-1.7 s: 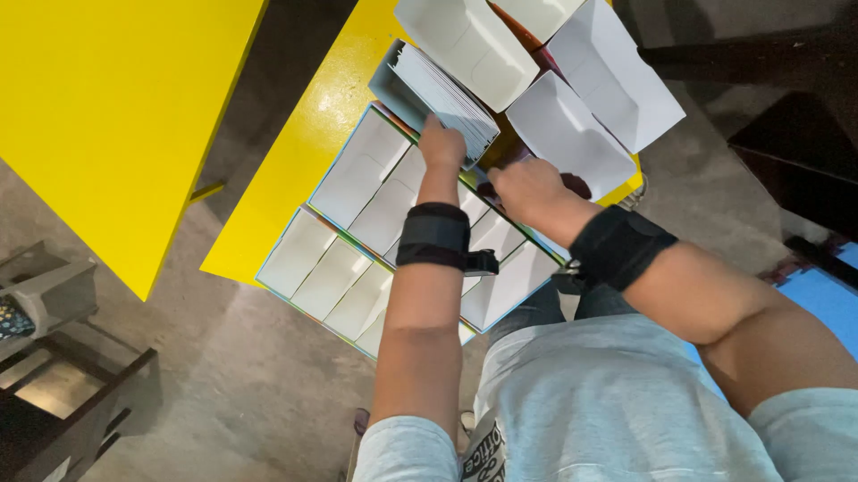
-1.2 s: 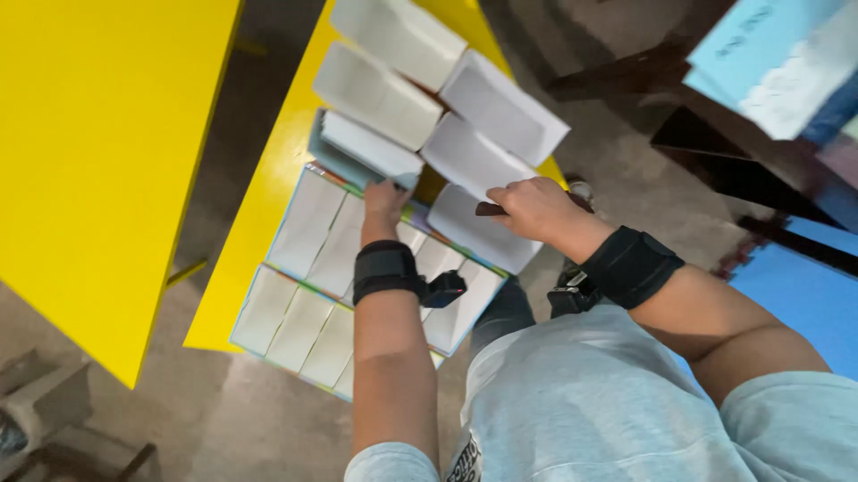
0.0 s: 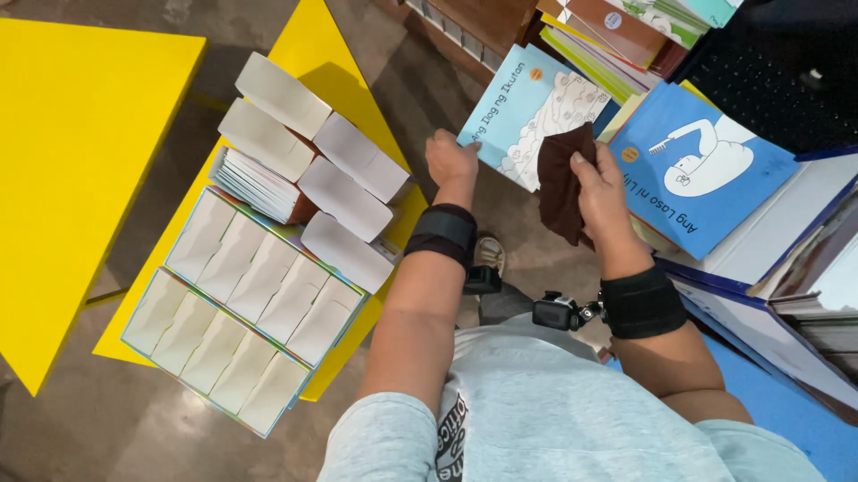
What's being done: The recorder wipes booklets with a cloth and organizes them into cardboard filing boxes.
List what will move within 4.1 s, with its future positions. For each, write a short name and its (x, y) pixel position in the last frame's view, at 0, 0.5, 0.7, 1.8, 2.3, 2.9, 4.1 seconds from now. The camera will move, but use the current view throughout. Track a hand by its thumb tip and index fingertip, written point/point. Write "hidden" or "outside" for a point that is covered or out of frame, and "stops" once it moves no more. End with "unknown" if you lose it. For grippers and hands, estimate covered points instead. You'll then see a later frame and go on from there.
dark brown cloth: (563, 181) (458, 175) (437, 126) (362, 179) (426, 92) (340, 115) (415, 115)
light blue Ang Ilog ng Ikutan booklet: (534, 118) (497, 149) (412, 192) (327, 185) (332, 184) (339, 218) (316, 208)
left hand: (480, 145)/(454, 140) (410, 172)/(409, 138) (368, 198)/(364, 164) (369, 210)/(354, 172) (354, 228)/(346, 190) (364, 235)/(359, 199) (326, 236)/(314, 197)
right hand: (575, 157)/(571, 144) (423, 212)/(419, 156) (418, 192)/(423, 123) (394, 233)/(365, 177) (432, 122)/(426, 79) (350, 200)/(345, 95) (407, 134)/(409, 84)

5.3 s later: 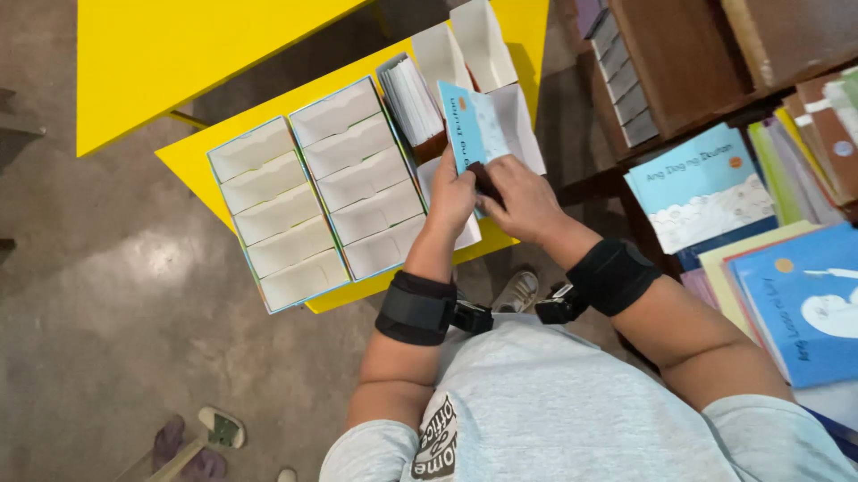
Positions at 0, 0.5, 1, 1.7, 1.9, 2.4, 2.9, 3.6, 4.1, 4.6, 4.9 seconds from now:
dark brown cloth: (484, 182) (441, 140) (472, 109) (465, 107) (469, 106) (473, 105) (470, 107) (466, 110) (459, 123) (453, 135) (524, 140)
light blue Ang Ilog ng Ikutan booklet: (472, 129) (426, 98) (445, 82) (439, 66) (444, 66) (448, 62) (445, 68) (435, 69) (427, 103) hidden hidden
bunch of upright booklets: (412, 102) (412, 102) (421, 107) (418, 101) (418, 99) (419, 102) (418, 96) (417, 96) (438, 99) (442, 117) (421, 100)
left hand: (471, 172)/(470, 133) (437, 145)/(423, 111) (433, 127)/(420, 125) (432, 122)/(410, 129) (442, 133)/(431, 137) (442, 134)/(430, 135) (452, 145)/(434, 137) (438, 140)/(422, 135) (435, 126)/(436, 134) (441, 141)/(436, 136) (440, 126)/(429, 122)
right hand: (484, 191)/(481, 164) (438, 162)/(446, 148) (469, 119)/(476, 113) (456, 109)/(462, 106) (459, 107)/(466, 106) (462, 104)/(467, 99) (459, 106)/(467, 105) (457, 108)/(462, 104) (446, 135)/(448, 121) (456, 146)/(463, 137) (511, 149)/(524, 147)

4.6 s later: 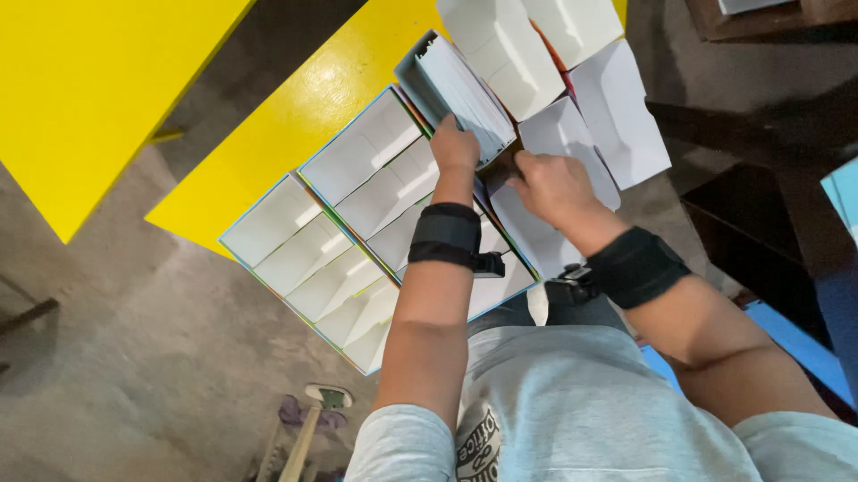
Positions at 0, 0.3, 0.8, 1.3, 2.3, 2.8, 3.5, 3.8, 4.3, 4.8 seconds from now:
dark brown cloth: (501, 169) (614, 175) (852, 254) outside outside outside outside (815, 384) (833, 339) outside
light blue Ang Ilog ng Ikutan booklet: (845, 194) (845, 194) (856, 151) outside outside outside outside outside outside outside
bunch of upright booklets: (464, 96) (436, 95) (412, 101) stops
left hand: (468, 127)/(459, 118) (468, 123)/(452, 120) (807, 188)/(757, 148) (788, 178)/(790, 156) (836, 335)/outside (839, 327)/outside (778, 312)/(829, 277) (742, 318)/(810, 287) (702, 311)/(767, 289) (729, 335)/(789, 335)
right hand: (510, 185)/(517, 170) (596, 193)/(615, 184) (841, 256)/outside outside outside (821, 381)/outside outside (749, 425)/(833, 369) (759, 369)/(841, 349) (786, 396)/outside

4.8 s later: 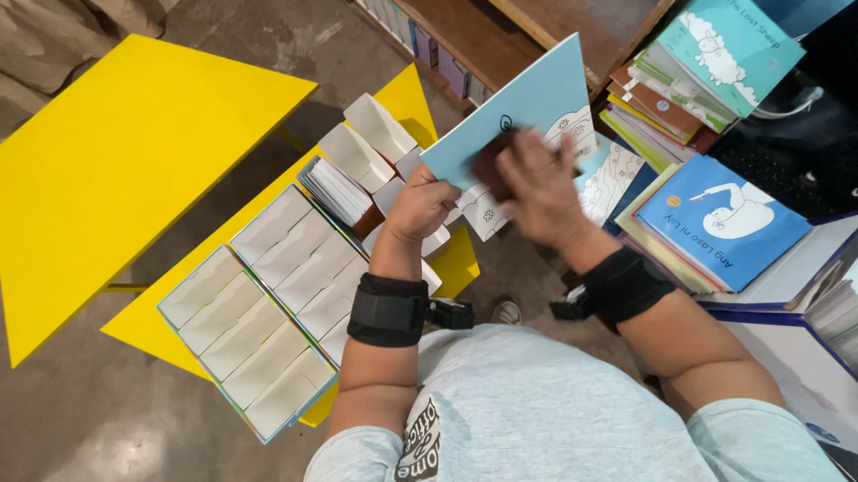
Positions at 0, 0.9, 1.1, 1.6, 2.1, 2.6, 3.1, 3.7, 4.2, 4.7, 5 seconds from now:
dark brown cloth: (496, 161) (436, 210) (442, 212) (477, 160) (402, 212) (387, 210) (374, 208) (358, 215) (371, 233) (402, 228) (404, 233)
light blue Ang Ilog ng Ikutan booklet: (516, 134) (440, 152) (471, 130) (470, 158) (379, 190) (356, 166) (347, 144) (324, 161) (328, 186) (332, 196) (332, 199)
bunch of upright booklets: (338, 191) (338, 191) (338, 191) (338, 191) (338, 191) (338, 191) (332, 197) (338, 203) (336, 212) (334, 176) (340, 181)
left hand: (455, 191)/(467, 170) (389, 145)/(430, 124) (433, 164)/(455, 155) (448, 199)/(457, 164) (384, 225)/(385, 201) (381, 195)/(357, 182) (369, 220)/(341, 226) (369, 226)/(351, 228) (372, 236)/(368, 235) (311, 177)/(319, 188) (318, 181)/(314, 189)
right hand: (495, 217)/(493, 162) (460, 227)/(453, 198) (462, 231)/(448, 205) (484, 172)/(469, 142) (403, 204)/(391, 197) (390, 222)/(392, 211) (369, 187)/(366, 188) (351, 200)/(349, 201) (357, 216)/(361, 214) (358, 230)/(362, 229) (359, 234)/(361, 233)

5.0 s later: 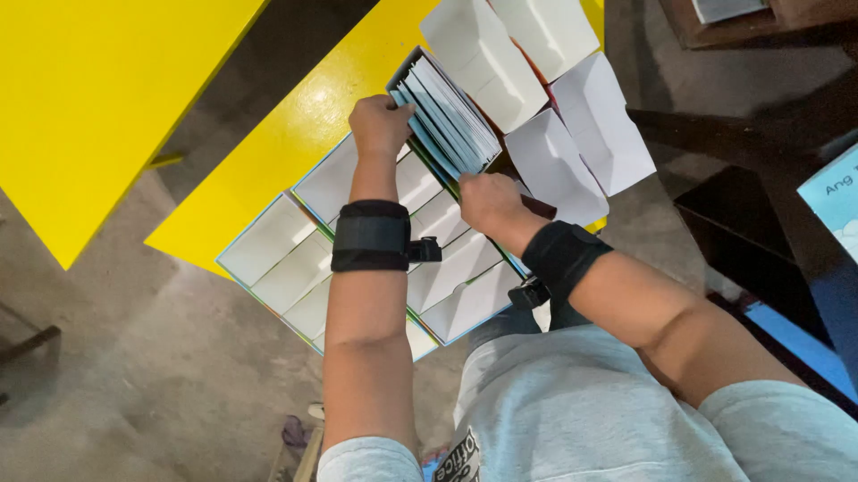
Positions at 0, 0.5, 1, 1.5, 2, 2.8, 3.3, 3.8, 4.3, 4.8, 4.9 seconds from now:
dark brown cloth: (536, 208) (535, 200) (692, 250) outside outside (736, 336) outside outside outside outside outside
light blue Ang Ilog ng Ikutan booklet: (834, 198) (834, 198) (834, 198) (842, 173) outside outside (823, 377) outside outside outside (828, 415)
bunch of upright booklets: (450, 114) (453, 117) (438, 127) (424, 120) stops
left hand: (411, 103)/(404, 116) (414, 107)/(389, 85) (429, 120)/(419, 117) (741, 180)/(717, 174) (769, 224)/(791, 185) (672, 302)/(689, 255) (634, 287)/(619, 222) (716, 356)/outside (692, 363)/(721, 312) (708, 374)/(849, 361) (672, 333)/(780, 308)
right hand: (470, 198)/(472, 194) (480, 206)/(460, 166) (590, 222)/(605, 177) outside (796, 259)/outside (697, 376)/(730, 318) outside outside outside outside outside

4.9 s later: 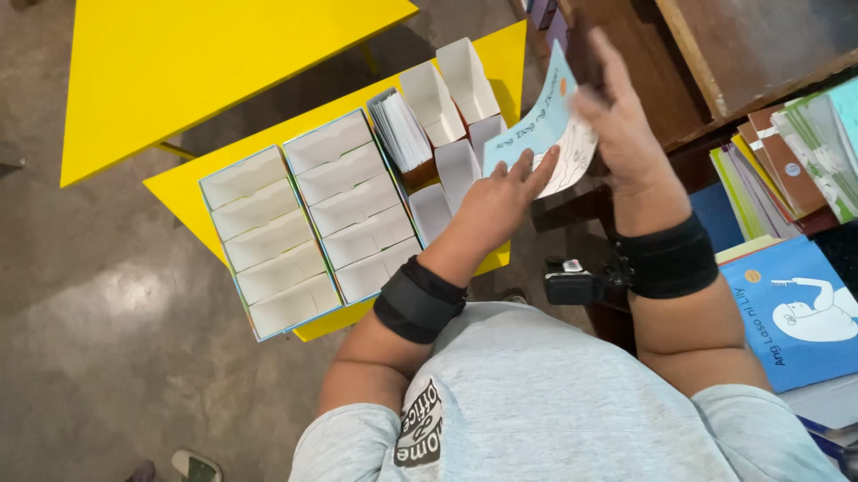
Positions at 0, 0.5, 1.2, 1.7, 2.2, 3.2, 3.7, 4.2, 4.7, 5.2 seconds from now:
dark brown cloth: (587, 64) (528, 146) (462, 130) (450, 164) (432, 194) (421, 156) (476, 180) (478, 184) (494, 185) (451, 208)
light blue Ang Ilog ng Ikutan booklet: (547, 131) (480, 187) (444, 145) (412, 133) (391, 96) (395, 61) (408, 109) (412, 98) hidden hidden
bunch of upright booklets: (401, 130) (401, 130) (401, 130) (401, 130) (401, 130) (411, 132) (430, 141) (434, 128) (440, 142) (436, 142)
left hand: (516, 199)/(558, 148) (450, 191)/(415, 132) (418, 177)/(423, 154) (390, 164)/(396, 142) (410, 155)/(396, 135) (412, 149)/(419, 161) (423, 160)/(429, 169) (421, 142)/(416, 141) (430, 150)/(427, 156) (399, 115)/(399, 110)
right hand: (575, 98)/(591, 34) (522, 160)/(521, 147) (456, 185)/(450, 137) (467, 173)/(459, 168) (425, 194)/(431, 186) (431, 141)/(434, 132) (436, 168)/(438, 160) (437, 176)/(437, 165) (451, 181)/(450, 177) (452, 184)/(460, 195)

